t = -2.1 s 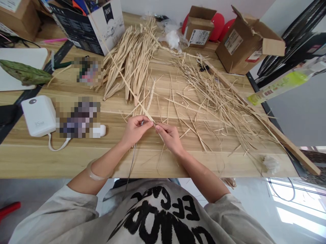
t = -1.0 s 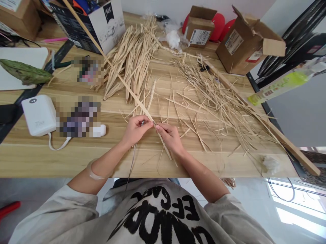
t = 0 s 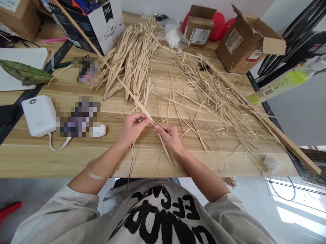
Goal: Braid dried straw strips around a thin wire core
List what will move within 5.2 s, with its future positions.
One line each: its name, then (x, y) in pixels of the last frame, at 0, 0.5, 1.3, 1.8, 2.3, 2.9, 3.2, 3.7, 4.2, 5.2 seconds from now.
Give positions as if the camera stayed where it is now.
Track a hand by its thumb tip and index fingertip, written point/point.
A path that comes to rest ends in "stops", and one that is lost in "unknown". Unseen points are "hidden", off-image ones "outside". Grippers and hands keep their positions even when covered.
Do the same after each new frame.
straw-wrapped wire core: (146, 97) (150, 99) (147, 97) (153, 102) (147, 97) (154, 102) (149, 98) stops
long flat straw strip: (130, 94) (130, 99) (137, 106) (141, 109) (142, 111) (145, 117) (147, 117) (149, 118) (152, 123) (153, 124)
left hand: (152, 120)/(151, 124) (154, 122)/(150, 126) (153, 121)/(151, 125) (156, 126)/(153, 129) (153, 120)/(152, 124) (156, 125)/(153, 128) (154, 122)/(153, 125) stops

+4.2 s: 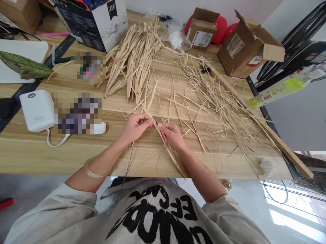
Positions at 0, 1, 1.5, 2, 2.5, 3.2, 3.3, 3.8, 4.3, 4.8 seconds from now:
long flat straw strip: (154, 122) (155, 123) (156, 127) stops
left hand: (156, 120)/(152, 126) (157, 120)/(154, 126) (157, 123)/(154, 127) (154, 119)/(152, 123) (154, 122)/(153, 126) (153, 122)/(152, 125) (152, 120)/(151, 123) (153, 117)/(151, 120) (153, 117)/(153, 119) (154, 117)/(154, 119)

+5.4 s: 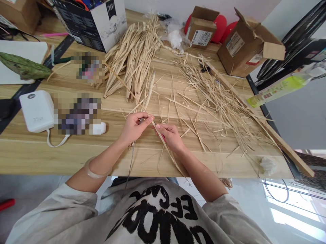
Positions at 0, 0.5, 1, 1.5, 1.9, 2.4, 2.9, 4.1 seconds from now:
straw-wrapped wire core: (149, 95) (150, 95) (150, 96) (151, 96) (155, 98) (153, 98) (157, 101) (156, 100)
long flat straw strip: (157, 130) (158, 131) (159, 133) (155, 139) (155, 139) (151, 139) (150, 140) (157, 146)
small pink cutter: (164, 137) (164, 137) (163, 135) (167, 133) hidden hidden hidden (188, 113)
left hand: (156, 118)/(154, 121) (156, 119)/(154, 121) (155, 118)/(154, 120) (155, 119)/(155, 119) (158, 122)/(159, 115) (156, 121)/(157, 111) (157, 126)/(159, 114) (158, 125)/(157, 112)
right hand: (155, 124)/(158, 135) (156, 124)/(161, 136) (158, 122)/(163, 135) (160, 120)/(156, 124) (159, 121)/(157, 126) (158, 121)/(156, 126) (158, 123)/(157, 132) (191, 107)/(191, 104)

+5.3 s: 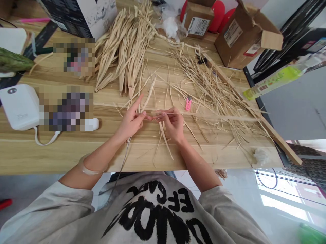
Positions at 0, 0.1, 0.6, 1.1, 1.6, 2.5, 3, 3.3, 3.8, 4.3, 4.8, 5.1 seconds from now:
straw-wrapped wire core: (149, 97) (150, 99) (155, 111) (155, 118) (156, 120) (151, 121) (154, 122) (154, 121) (155, 120) (154, 120) (155, 119) (152, 118)
long flat straw strip: (191, 115) (191, 114) (207, 101) (207, 95) (204, 91) (197, 84) (164, 81) (161, 80) (163, 80) (167, 76) stops
left hand: (148, 113)/(143, 96) (148, 112)/(141, 95) (155, 121)/(150, 122) (157, 131)/(149, 126) (159, 135)/(151, 128) (161, 121)/(155, 127) (158, 126)/(151, 134) (157, 125)/(151, 134) (157, 125)/(151, 136) (158, 124)/(154, 131) (159, 123)/(156, 123) (157, 121)/(156, 115)
right hand: (161, 113)/(162, 116) (161, 112)/(164, 116) (180, 105)/(169, 106) (178, 104)/(167, 110) (177, 104)/(166, 111) (171, 106)/(163, 115) (155, 118)/(155, 119) (155, 119)/(154, 119) (155, 119)/(154, 120) (156, 117)/(156, 120) (156, 116)/(157, 120) (155, 118)/(156, 114)

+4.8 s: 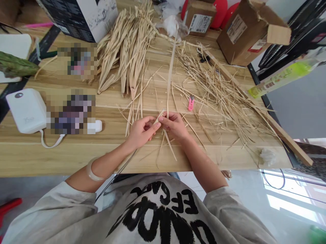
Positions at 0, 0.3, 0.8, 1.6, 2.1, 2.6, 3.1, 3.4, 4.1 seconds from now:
straw-wrapped wire core: (157, 120) (155, 119) (152, 116) (152, 117) (154, 118) stops
long flat straw strip: (170, 77) (171, 75) (190, 91) (201, 135) (206, 154) (205, 155) (207, 149) (207, 150) (200, 155)
left hand: (162, 124)/(159, 124) (160, 122)/(158, 116) (155, 120)/(154, 110) (157, 119)/(155, 111) (157, 122)/(157, 113) (158, 122)/(157, 113) (158, 122)/(157, 113) (159, 122)/(157, 113) (160, 124)/(159, 114)
right hand: (159, 117)/(160, 121) (158, 119)/(159, 114) (173, 105)/(162, 110) (161, 118)/(161, 119) (162, 119)/(163, 124) stops

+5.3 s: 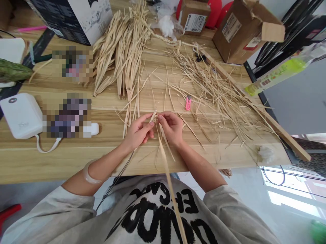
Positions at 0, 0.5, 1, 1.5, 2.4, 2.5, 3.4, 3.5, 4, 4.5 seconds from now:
straw-wrapped wire core: (152, 119) (153, 120) (152, 121) (152, 126) (151, 121) (151, 121) (151, 123) (151, 122) stops
long flat straw strip: (169, 180) (156, 178) (155, 178) (141, 178) (148, 178) (147, 178) (143, 177) (144, 177) (145, 178) (199, 158)
left hand: (158, 122)/(157, 114) (157, 123)/(160, 116) (157, 122)/(159, 115) (155, 123)/(161, 120) (155, 119)/(153, 120) (155, 119)/(154, 119) (156, 120)/(158, 118) (157, 120)/(157, 119) (154, 118)/(151, 121) (155, 119)/(152, 123)
right hand: (159, 117)/(157, 117) (157, 115)/(158, 118) (157, 115)/(159, 116) (158, 115)/(157, 117) (154, 120)/(154, 124) (153, 120)/(154, 123) (153, 119)/(157, 121) (152, 120)/(157, 121) (148, 129)/(144, 125) (153, 123)/(153, 125)

